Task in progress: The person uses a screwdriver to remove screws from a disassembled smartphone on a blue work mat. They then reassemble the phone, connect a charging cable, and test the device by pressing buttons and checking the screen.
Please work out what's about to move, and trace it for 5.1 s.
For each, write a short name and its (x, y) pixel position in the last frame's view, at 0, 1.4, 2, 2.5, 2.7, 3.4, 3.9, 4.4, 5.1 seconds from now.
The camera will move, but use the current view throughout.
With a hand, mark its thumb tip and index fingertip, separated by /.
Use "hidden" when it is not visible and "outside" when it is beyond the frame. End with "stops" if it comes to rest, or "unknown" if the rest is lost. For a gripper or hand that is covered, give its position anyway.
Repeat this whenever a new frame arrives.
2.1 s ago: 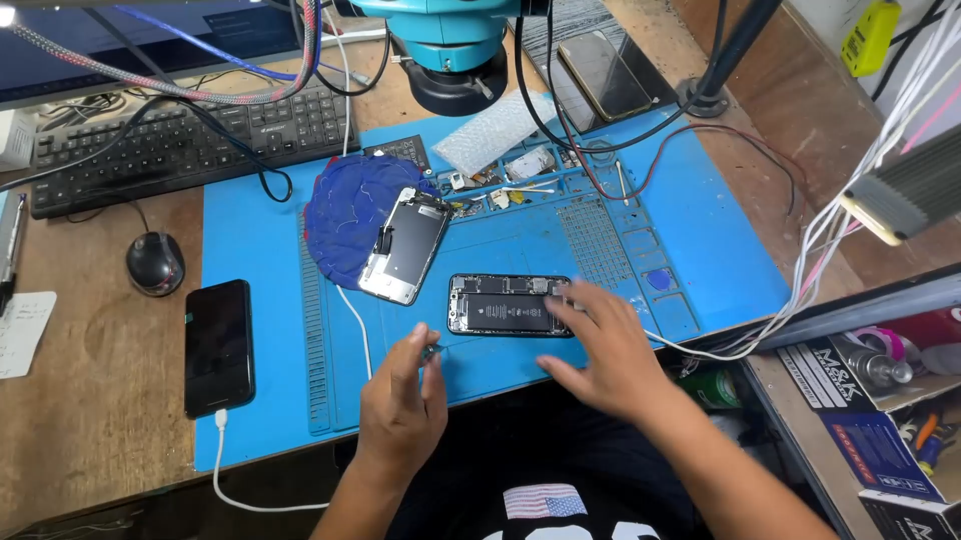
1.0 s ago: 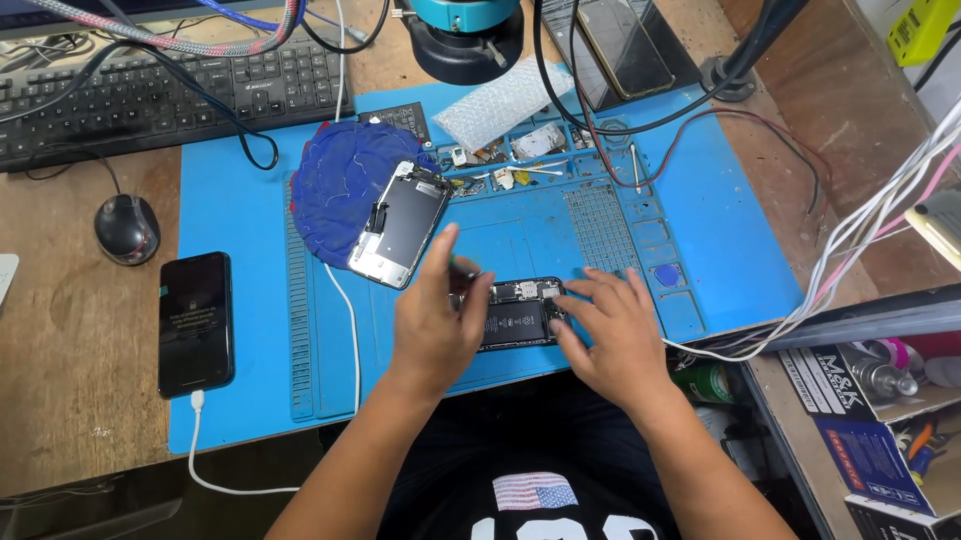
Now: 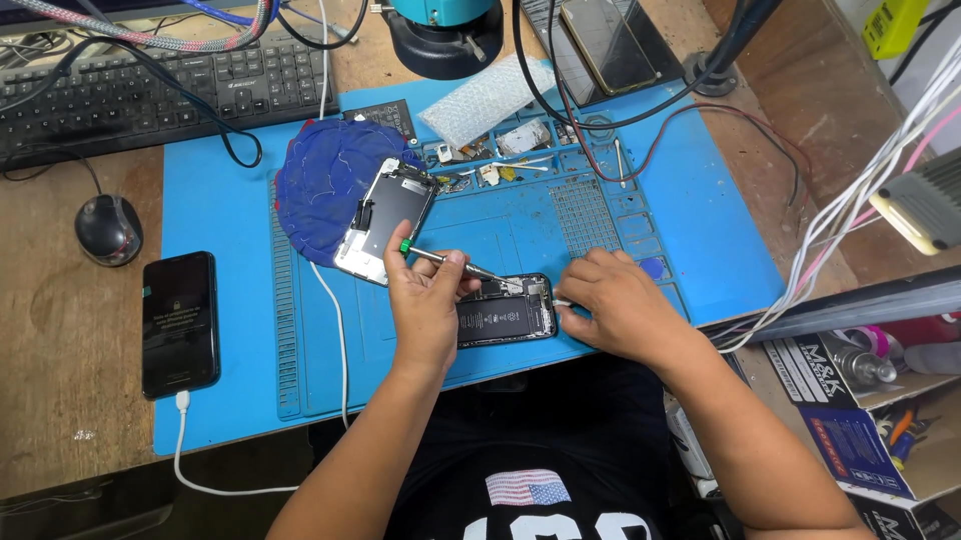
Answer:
green-capped precision screwdriver: (455, 264) (431, 269) (445, 265) (469, 261) (468, 258) (470, 279) (448, 281) (460, 278) (480, 274)
opened phone body with exposed battery: (494, 310) (472, 313) (477, 310) (486, 309) (482, 311) (491, 309) stops
left hand: (455, 257)/(407, 226) (448, 262)/(415, 217) (460, 264)/(434, 219) (487, 260)/(482, 202) (481, 258)/(473, 204) (482, 283)/(451, 230) (460, 282)/(440, 236) (484, 285)/(484, 239) (500, 278)/(488, 221)
right hand: (554, 304)/(568, 304) (489, 346)/(491, 300) (487, 345)/(489, 300) (486, 345)/(489, 302) (486, 344)/(491, 300) (509, 308)/(512, 301) (510, 313)/(513, 310) stops

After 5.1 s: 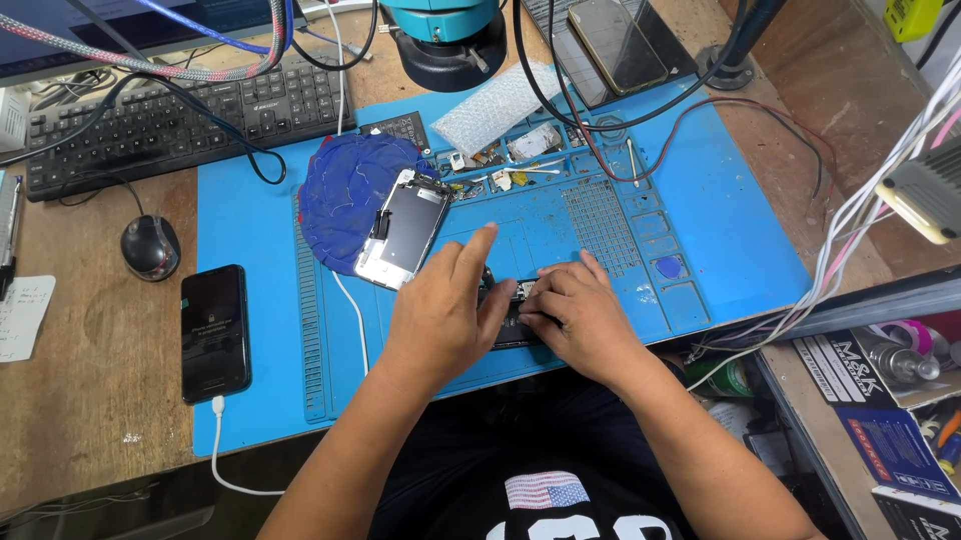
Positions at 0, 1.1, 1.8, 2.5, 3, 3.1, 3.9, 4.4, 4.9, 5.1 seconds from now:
green-capped precision screwdriver: (488, 279) (477, 285) (432, 332) (414, 325) (487, 270) (484, 272) (502, 268) (513, 265) stops
opened phone body with exposed battery: (508, 315) (504, 316) (481, 320) (481, 320) (516, 313) stops
left hand: (508, 282)/(493, 227) (484, 285)/(439, 237) (448, 340)/(394, 303) (431, 332)/(378, 293) (498, 270)/(480, 224) (493, 272)/(475, 226) (513, 284)/(531, 239) (528, 273)/(525, 211) (528, 272)/(517, 208) (517, 275)/(520, 215)
right hand: (524, 315)/(527, 314) (529, 303)/(528, 302) (496, 212)/(495, 211) (530, 210)/(526, 209) (539, 339)/(544, 297) (538, 340)/(544, 298) (537, 338)/(542, 299) stops

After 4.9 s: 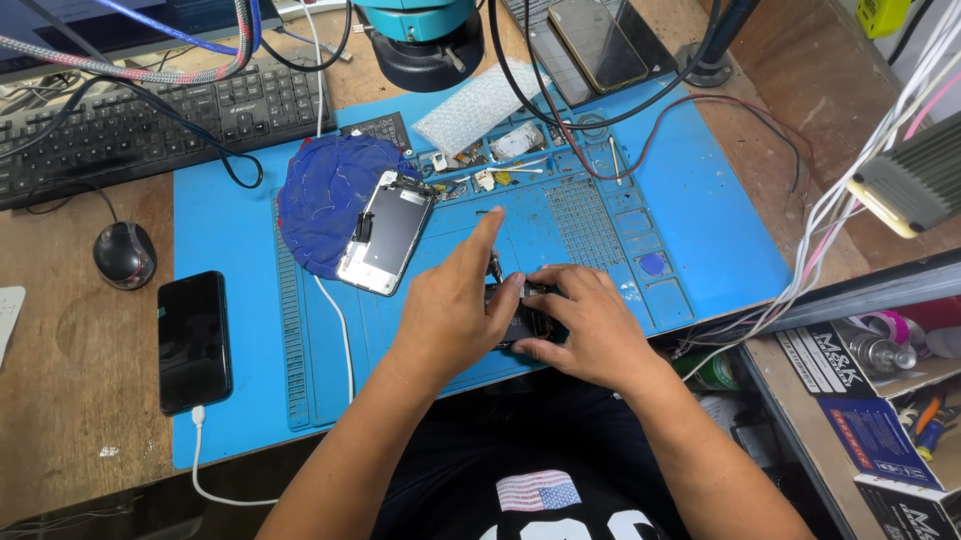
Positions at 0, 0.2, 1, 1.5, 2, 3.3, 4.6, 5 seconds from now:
green-capped precision screwdriver: (495, 267) (497, 271) (484, 281) hidden hidden (462, 282) hidden (468, 282)
left hand: (514, 276)/(501, 211) (503, 278)/(504, 218) (494, 288)/(481, 232) (523, 282)/(524, 238) (522, 296)/(515, 234) (470, 291)/(461, 233) (487, 300)/(482, 234) (485, 288)/(471, 226)
right hand: (517, 343)/(526, 305) (518, 342)/(524, 305) (541, 307)/(546, 306) (540, 312)/(540, 307) (535, 311)/(540, 312) (536, 298)/(530, 301) (515, 309)/(512, 303) (516, 306)/(516, 303)

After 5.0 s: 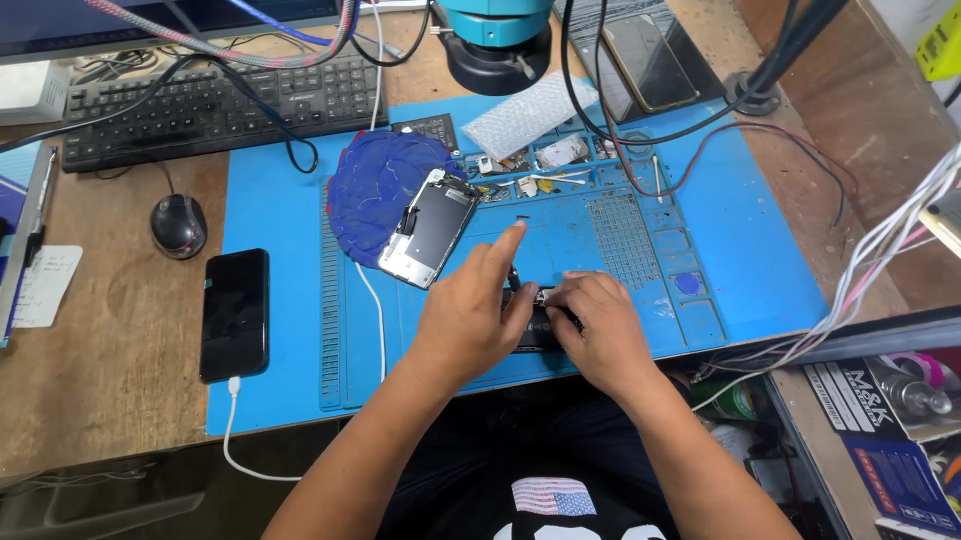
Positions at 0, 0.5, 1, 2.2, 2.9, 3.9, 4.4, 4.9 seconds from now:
green-capped precision screwdriver: (514, 278) (523, 278) (470, 320) (474, 337) stops
small metal connector bracket: hidden hidden hidden hidden (556, 266) (547, 231) stops
left hand: (528, 285)/(524, 223) (525, 284)/(512, 230) (474, 326)/(428, 275) (478, 339)/(449, 284) (473, 338)/(448, 283) stops
right hand: (549, 308)/(550, 305) (554, 303)/(553, 300) (573, 296)/(570, 302) (543, 304)/(538, 298) (560, 266)/(553, 262) (542, 310)/(544, 314) stops

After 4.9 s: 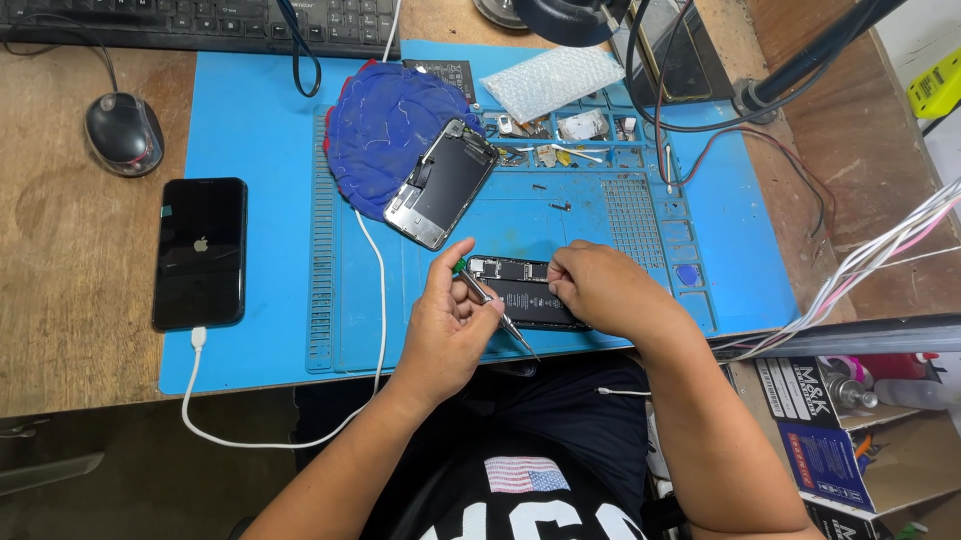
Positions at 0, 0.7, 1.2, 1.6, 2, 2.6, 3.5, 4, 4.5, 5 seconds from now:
green-capped precision screwdriver: (497, 310) (494, 311) (492, 312) (496, 310) (497, 309) (493, 308) hidden hidden hidden (356, 267)
opened phone body with exposed battery: (527, 293) (527, 293) (527, 293) (527, 293) (527, 293) (527, 293) (527, 293) (527, 293) (527, 293) (551, 301)
left hand: (491, 306)/(471, 244) (489, 308)/(468, 244) (488, 308)/(465, 245) (490, 308)/(470, 244) (491, 307)/(470, 244) (489, 305)/(467, 242) (406, 254)/(407, 226) unknown
right hand: (561, 280)/(562, 289) (564, 282)/(558, 285) (565, 282)/(555, 284) (581, 260)/(578, 250) (587, 236)/(580, 226) (585, 243)/(579, 242) (639, 356)/(650, 331) (831, 489)/(827, 495) (925, 516)/(935, 509) (767, 428)/(767, 429)

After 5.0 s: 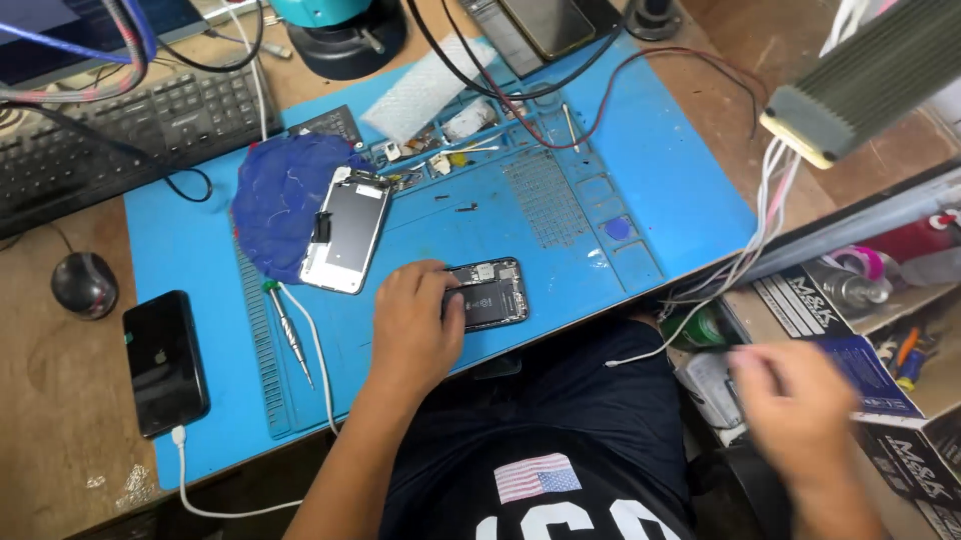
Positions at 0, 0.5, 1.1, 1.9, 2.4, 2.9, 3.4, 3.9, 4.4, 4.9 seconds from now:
detached phone screen assembly: (347, 229) (347, 229) (347, 229) (347, 229) (347, 229) (349, 225) (378, 229) (528, 313) (511, 336) (485, 259)
left hand: (458, 295)/(455, 285) (465, 288)/(469, 283) (465, 284)/(464, 290) (455, 299)/(461, 271) (322, 312)/(292, 291) (362, 286)/(285, 236) (333, 271)/(312, 228) (499, 371)/(498, 358) (467, 347)/(474, 347) (414, 302)/(420, 300)
right hand: (746, 354)/(745, 355) (506, 332)/(516, 304) (504, 329)/(514, 306) (502, 330)/(499, 282) (500, 329)/(496, 286) (497, 332)/(496, 287) (507, 323)/(508, 277) (552, 351)/(550, 353) (517, 350)/(517, 340) (493, 267)/(491, 256)

